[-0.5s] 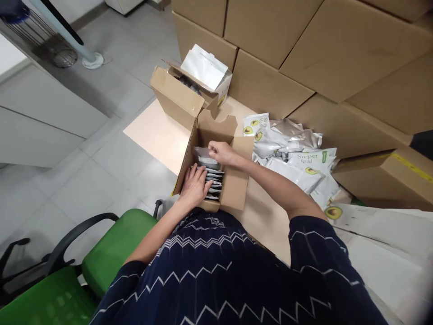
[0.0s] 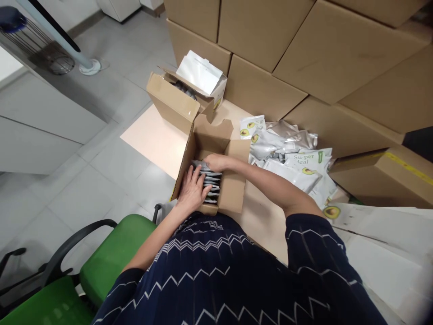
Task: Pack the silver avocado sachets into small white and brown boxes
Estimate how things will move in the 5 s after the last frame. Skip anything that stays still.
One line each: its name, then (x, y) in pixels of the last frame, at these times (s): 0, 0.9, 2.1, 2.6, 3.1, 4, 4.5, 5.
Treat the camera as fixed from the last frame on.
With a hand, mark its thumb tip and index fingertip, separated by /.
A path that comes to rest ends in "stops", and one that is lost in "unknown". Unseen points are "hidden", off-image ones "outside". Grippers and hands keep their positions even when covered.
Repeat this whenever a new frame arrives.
silver avocado sachet: (252, 127) (253, 125) (271, 108) (205, 162) (212, 172) hidden hidden hidden
silver avocado sachet: hidden hidden (250, 130) (250, 130) (250, 130) (246, 127) (272, 101) (211, 160)
left hand: (210, 185)/(205, 175) (210, 185)/(206, 178) (210, 184)/(206, 180) (210, 185)/(205, 178) (212, 179)/(206, 161) (212, 180)/(207, 164) stops
right hand: (208, 167)/(207, 169) (249, 132)/(250, 127) (290, 108)/(280, 117) (206, 158)/(203, 160) (207, 169)/(207, 170) (247, 131)/(245, 128) (266, 121)/(270, 105) (209, 155)/(207, 151)

